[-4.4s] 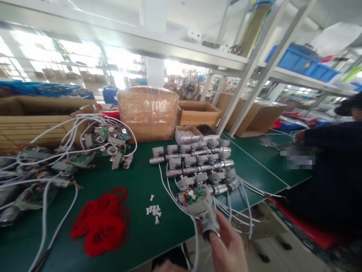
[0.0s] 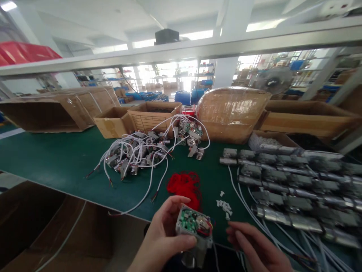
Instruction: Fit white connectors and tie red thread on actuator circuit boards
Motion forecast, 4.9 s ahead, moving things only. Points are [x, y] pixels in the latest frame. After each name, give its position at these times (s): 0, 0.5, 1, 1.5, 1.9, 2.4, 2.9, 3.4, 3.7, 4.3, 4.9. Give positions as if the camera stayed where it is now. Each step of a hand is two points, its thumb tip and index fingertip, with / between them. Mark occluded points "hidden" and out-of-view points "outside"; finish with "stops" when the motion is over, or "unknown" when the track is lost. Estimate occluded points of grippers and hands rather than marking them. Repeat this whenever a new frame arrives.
metal valve actuator with green circuit board and white cable: [195, 228] [218, 232] [217, 226] [218, 224] [220, 230] [219, 232] [219, 234] [218, 234] [219, 234] [222, 232] [229, 238]
left hand: [198, 248]/[189, 205] [222, 247]/[211, 208] [214, 240]/[207, 205] [217, 239]/[207, 216] [219, 247]/[212, 209] [212, 243]/[211, 212] [218, 238]/[226, 217] [222, 228]/[221, 224] [215, 214]/[218, 222] [216, 230]/[222, 218] [225, 219]/[231, 230]

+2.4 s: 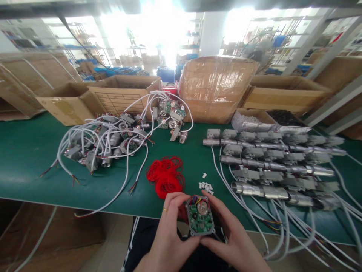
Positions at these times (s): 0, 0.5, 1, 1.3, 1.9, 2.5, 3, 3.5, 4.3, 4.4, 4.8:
metal valve actuator with green circuit board and white cable: [200, 217] [199, 220] [198, 221] [199, 221] [201, 219] [209, 223] [205, 216] [197, 218] stops
left hand: [193, 228]/[191, 200] [198, 225]/[206, 204] [201, 216]/[200, 213] [194, 203]/[197, 211] [196, 219]/[201, 208] [205, 205]/[210, 217] [207, 222]/[215, 219] [206, 243]/[194, 197] [202, 241]/[196, 210] [204, 242]/[196, 207] [204, 243]/[192, 196]
right hand: [201, 238]/[202, 195] [202, 233]/[200, 201] [198, 234]/[195, 205] [197, 232]/[196, 204] [199, 229]/[198, 201] [198, 229]/[197, 202] [200, 230]/[199, 201] [198, 231]/[199, 202] [204, 234]/[200, 203] [210, 230]/[201, 201] [212, 180]/[200, 177]

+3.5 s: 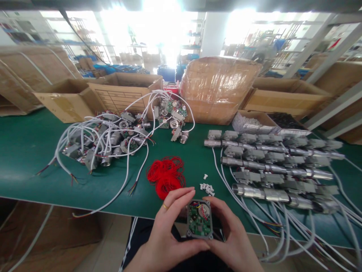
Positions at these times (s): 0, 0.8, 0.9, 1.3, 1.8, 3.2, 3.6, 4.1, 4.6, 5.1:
metal valve actuator with green circuit board and white cable: [199, 220] [200, 222] [200, 222] [200, 221] [200, 217] [216, 223] stops
small white plastic connector: [205, 177] [205, 177] [205, 177] [204, 177] [214, 178] [225, 222] [225, 222] [225, 225] [242, 223] [227, 223]
left hand: [209, 246]/[197, 199] [205, 244]/[198, 212] [206, 245]/[199, 209] [205, 245]/[194, 198] [201, 236]/[193, 193] [209, 222]/[213, 200] [212, 221]/[215, 201] [211, 223]/[216, 201] [210, 219]/[215, 201] [211, 220]/[214, 202]
right hand: [199, 233]/[200, 203] [205, 236]/[201, 204] [211, 232]/[202, 203] [213, 181]/[202, 178] [217, 179]/[213, 182] [224, 224]/[226, 223] [225, 226]/[224, 224] [227, 230]/[226, 221] [244, 221]/[239, 219] [228, 222]/[229, 221]

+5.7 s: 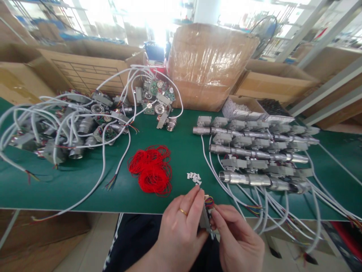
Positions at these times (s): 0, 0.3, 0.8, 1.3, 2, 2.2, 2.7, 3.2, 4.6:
metal valve actuator with green circuit board and white cable: [206, 215] [206, 213] [203, 211] [184, 211] [183, 215] [185, 214] stops
small white plastic connector: [211, 212] [211, 210] [198, 211] [185, 212] [178, 212] [178, 214] [181, 211] [181, 213] hidden
left hand: [199, 211]/[204, 193] [199, 210]/[203, 193] [196, 209]/[200, 189] [181, 220]/[184, 194] [196, 222]/[187, 185] [191, 209]/[190, 187] [187, 206]/[194, 198] [186, 206]/[192, 205] [186, 198]/[190, 192]
right hand: [211, 213]/[211, 216] [211, 211]/[210, 215] [209, 212]/[206, 217] [192, 223]/[197, 190] [189, 215]/[187, 194] [191, 214]/[194, 193] [186, 213]/[189, 191] [183, 214]/[187, 193] [183, 220]/[189, 191]

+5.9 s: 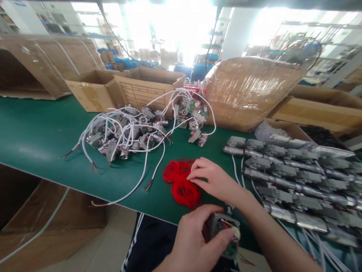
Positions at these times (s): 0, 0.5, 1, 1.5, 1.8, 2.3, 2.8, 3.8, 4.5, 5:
thin red thread loop: hidden [186, 182] [211, 171] [249, 238] [230, 236] [228, 233] [227, 232] stops
left hand: [228, 232]/[226, 214] [230, 233]/[227, 216] [214, 208]/[226, 217] [215, 201]/[226, 213] [218, 204]/[227, 215] [219, 206]/[230, 216] [222, 212]/[228, 216] [222, 213]/[228, 215] [222, 210]/[227, 213] [221, 214]/[223, 205]
right hand: [192, 179]/[187, 183] [185, 177]/[184, 182] [207, 169]/[207, 175] [263, 229]/[265, 246] [245, 231]/[244, 247] [228, 212]/[230, 224] [224, 210]/[224, 219] [229, 212]/[231, 220] [237, 236]/[231, 220] [233, 251]/[226, 217]

